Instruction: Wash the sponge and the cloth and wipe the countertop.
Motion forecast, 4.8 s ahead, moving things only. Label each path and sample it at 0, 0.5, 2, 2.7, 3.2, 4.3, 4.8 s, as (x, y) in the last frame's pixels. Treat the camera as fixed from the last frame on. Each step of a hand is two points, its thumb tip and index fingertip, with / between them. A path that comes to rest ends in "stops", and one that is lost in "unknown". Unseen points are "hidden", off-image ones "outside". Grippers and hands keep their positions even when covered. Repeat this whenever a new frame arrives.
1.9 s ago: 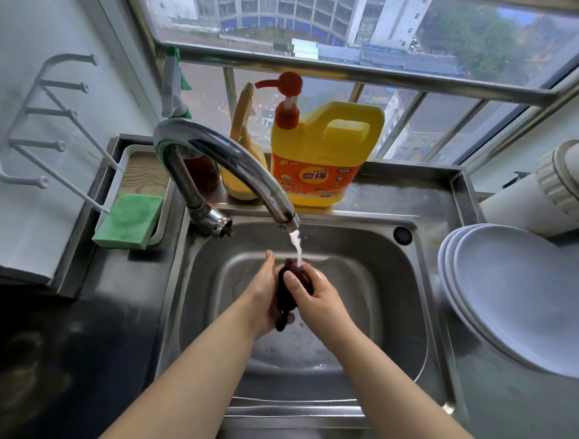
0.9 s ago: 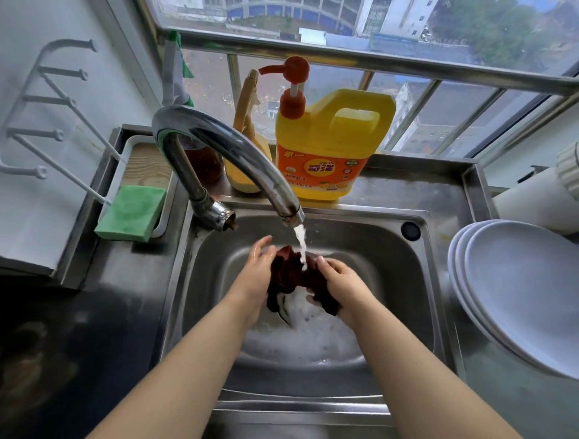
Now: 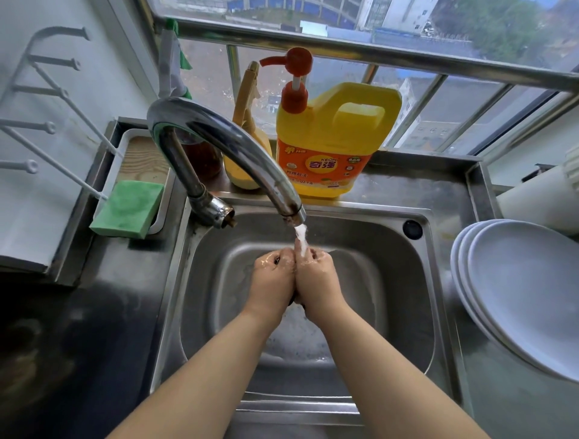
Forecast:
dark red-brown cloth: (296, 294) (293, 262) (298, 268) (294, 294) (299, 276) (300, 292) (293, 267)
left hand: (292, 250)/(305, 265) (271, 265)/(275, 247) (286, 263)/(293, 253) (297, 236)/(315, 261) (283, 243)/(276, 239) (294, 238)/(312, 252) (284, 247)/(284, 236)
right hand: (297, 236)/(284, 261) (315, 258)/(315, 254) (313, 258)/(316, 250) (295, 234)/(288, 263) (307, 258)/(293, 282) (301, 231)/(287, 256) (309, 273)/(304, 265)

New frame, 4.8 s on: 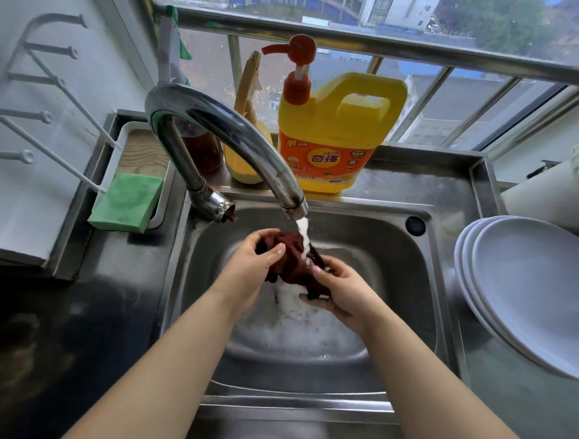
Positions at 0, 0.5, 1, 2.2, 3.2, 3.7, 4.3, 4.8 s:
dark red-brown cloth: (294, 262) (307, 257) (302, 266) (303, 277) (298, 264) (297, 277) (300, 284) (313, 303)
left hand: (285, 242)/(285, 231) (297, 222)/(319, 244) (293, 226)/(311, 237) (294, 232)/(308, 251) (285, 228)/(318, 251) (293, 237)/(310, 255) (251, 237)/(260, 244) (228, 195)/(238, 218)
right hand: (310, 269)/(305, 260) (285, 226)/(300, 257) (315, 229)/(291, 244) (298, 233)/(287, 250) (291, 247)/(302, 260) (299, 228)/(294, 254) (301, 272)/(302, 265) (310, 289)/(312, 283)

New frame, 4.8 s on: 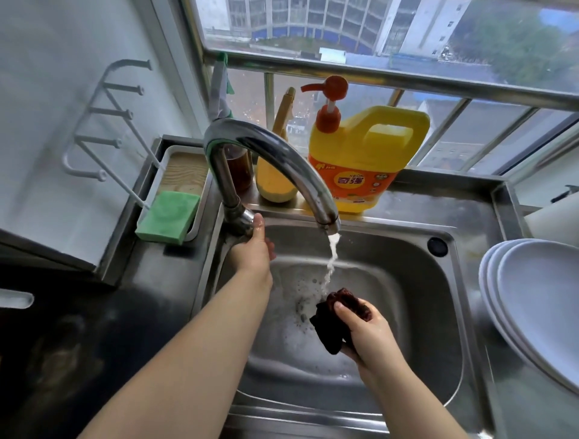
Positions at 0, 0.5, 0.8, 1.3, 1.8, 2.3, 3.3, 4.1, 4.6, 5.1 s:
dark red-brown cloth: (337, 319) (343, 321) (334, 309) (318, 297) (330, 305) (354, 302) (351, 323) (330, 323) (313, 312) (324, 331)
left hand: (259, 213)/(266, 234) (258, 216)/(270, 230) (281, 233)/(285, 251) (296, 288)/(296, 276) (306, 294)/(308, 274) (356, 300)/(353, 295) (368, 357)/(371, 335) (350, 363)/(349, 355) (327, 353)/(314, 342) (342, 366)/(316, 352)
right hand: (334, 305)/(336, 299) (341, 308)/(342, 302) (333, 294)/(336, 288) (343, 313)/(344, 285) (350, 310)/(347, 298) (375, 280)/(372, 274) (354, 316)/(355, 314) (335, 252)/(329, 292) (313, 261)/(302, 293) (302, 300)/(312, 321)

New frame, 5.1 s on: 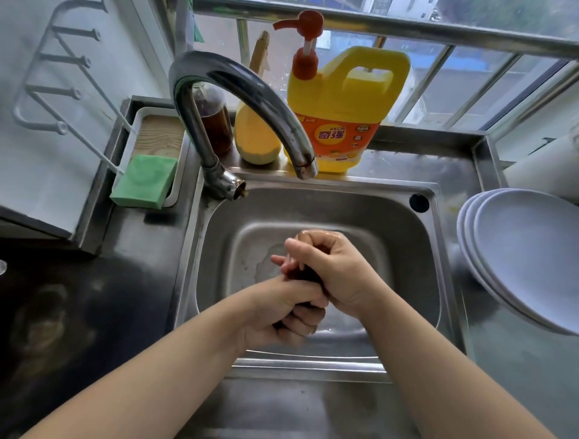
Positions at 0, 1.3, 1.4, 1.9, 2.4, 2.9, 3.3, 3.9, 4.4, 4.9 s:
dark red-brown cloth: (306, 277) (307, 270) (306, 267) (312, 264) (318, 264) (316, 251) (319, 261) (320, 263) (320, 266) (304, 259)
left hand: (323, 308)/(298, 297) (334, 289)/(330, 271) (334, 267)/(317, 255) (309, 228)/(322, 263) (314, 236)/(306, 251) (329, 248)/(316, 244) (328, 233)/(339, 260) (331, 281)/(326, 280) (320, 273)/(308, 264) (316, 271)/(308, 261)
right hand: (282, 248)/(294, 271) (301, 237)/(296, 238) (309, 238)/(299, 224) (303, 218)/(296, 230) (325, 223)/(316, 242) (329, 203)/(310, 234) (318, 205)/(314, 235) (314, 199)/(318, 230) (325, 253)/(321, 252) (315, 251)/(307, 256)

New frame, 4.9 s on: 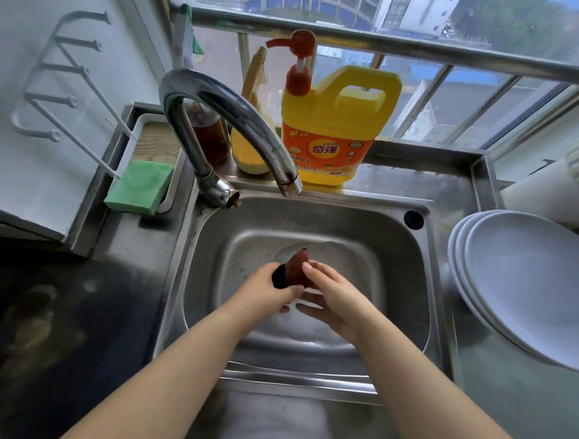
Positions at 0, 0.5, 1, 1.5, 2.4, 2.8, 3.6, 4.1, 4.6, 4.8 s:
dark red-brown cloth: (293, 272) (310, 283) (327, 286) (317, 282) (299, 290) (291, 292) (301, 300) (309, 277) (321, 280) (319, 283)
left hand: (304, 285)/(297, 274) (324, 313)/(320, 269) (338, 302)/(323, 274) (309, 285)/(307, 265) (293, 308)/(284, 292) (289, 309)/(300, 267) (304, 312)/(299, 316) (313, 295)/(301, 297) (337, 300)/(340, 285) (332, 305)/(315, 287)
right hand: (304, 265)/(297, 268) (322, 272)/(324, 273) (343, 311)/(334, 264) (346, 304)/(338, 268) (330, 271)/(309, 257) (321, 309)/(316, 255) (319, 279)/(306, 267) (323, 255)/(306, 258) (322, 221)/(325, 257) (312, 243)/(317, 266)

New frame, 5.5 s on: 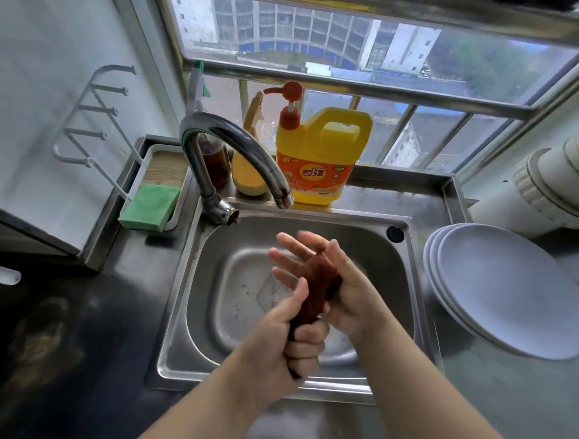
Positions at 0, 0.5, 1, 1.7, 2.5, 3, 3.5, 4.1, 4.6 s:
dark red-brown cloth: (314, 286) (312, 295) (307, 293) (314, 313) (317, 288) (310, 287) (316, 276) (313, 293) (311, 277)
left hand: (304, 278)/(320, 307) (318, 306)/(309, 294) (319, 309)/(313, 305) (319, 307)/(351, 317) (333, 322)/(313, 317) (300, 291)/(302, 279) (330, 276)/(319, 297) (327, 279)/(334, 296) (313, 291)/(312, 297)
right hand: (323, 241)/(292, 241) (314, 235)/(316, 257) (312, 241)/(311, 264) (328, 209)/(332, 255) (311, 213)/(320, 250) (316, 246)/(308, 258) (320, 227)/(315, 256) (323, 208)/(328, 249) (313, 214)/(313, 241)

